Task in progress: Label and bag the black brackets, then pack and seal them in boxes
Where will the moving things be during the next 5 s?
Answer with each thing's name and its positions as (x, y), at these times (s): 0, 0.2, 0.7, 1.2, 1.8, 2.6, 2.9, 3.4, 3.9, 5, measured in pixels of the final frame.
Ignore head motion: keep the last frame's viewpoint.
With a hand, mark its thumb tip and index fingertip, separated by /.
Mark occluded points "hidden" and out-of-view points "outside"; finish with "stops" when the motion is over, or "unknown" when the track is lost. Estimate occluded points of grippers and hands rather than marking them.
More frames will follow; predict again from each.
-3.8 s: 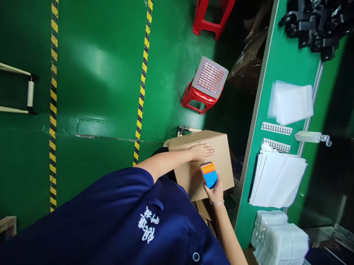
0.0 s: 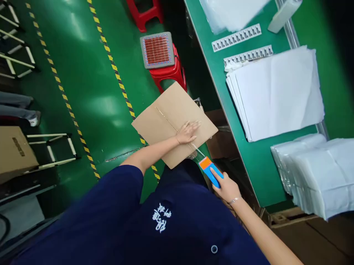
orange and blue tape dispenser: (211, 171) (226, 191) (204, 155) (212, 176) (192, 182) (188, 168) (154, 202) (157, 179) (153, 188) (132, 107)
brown cardboard box: (175, 125) (179, 125) (174, 128) (174, 129) (173, 131) (174, 130) (173, 129) (170, 130) hidden (159, 110)
left hand: (197, 138)/(201, 127) (192, 154)/(202, 153) (189, 156)/(193, 155) unknown
right hand: (215, 184)/(212, 170) (230, 200)/(225, 186) (203, 159)/(204, 155) (208, 183)/(215, 176) (181, 183)/(196, 184) (180, 170)/(193, 168) (146, 204)/(160, 198) (148, 182)/(160, 178) (148, 189)/(161, 190) (118, 109)/(135, 107)

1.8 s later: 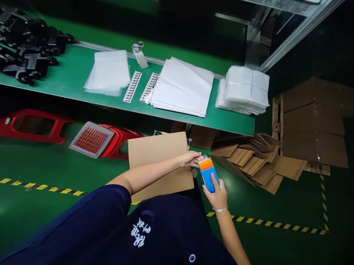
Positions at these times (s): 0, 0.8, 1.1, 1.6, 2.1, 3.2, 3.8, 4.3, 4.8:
orange and blue tape dispenser: (209, 174) (198, 171) (210, 222) (194, 208) (200, 216) (118, 189) (122, 190) (130, 235) (148, 235)
brown cardboard box: (160, 165) (163, 164) (161, 165) (160, 168) hidden (137, 165) (151, 167) (159, 163) (154, 169)
left hand: (206, 156)/(203, 163) (186, 130)/(183, 130) (186, 141)/(187, 137) (190, 198)/(195, 200) unknown
right hand: (205, 184)/(211, 171) (195, 179)/(200, 167) (207, 232)/(210, 213) (192, 219)/(196, 204) (198, 223)/(206, 210) (108, 203)/(118, 186) (112, 203)/(126, 187) (120, 252)/(133, 232) (151, 225)/(156, 218)

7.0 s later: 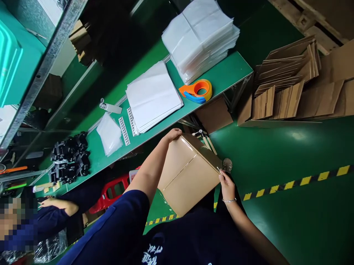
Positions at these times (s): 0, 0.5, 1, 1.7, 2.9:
brown cardboard box: (187, 174) (184, 171) (180, 175) (175, 172) (174, 177)
left hand: (183, 135)/(181, 134) (171, 138)/(173, 137) (157, 193)/(157, 189) (152, 175)/(155, 170) (182, 205)/(180, 200)
right hand: (219, 176)/(219, 171) (206, 145)/(205, 143) (179, 151)/(178, 144) (176, 177)/(172, 170) (151, 167)/(154, 163)

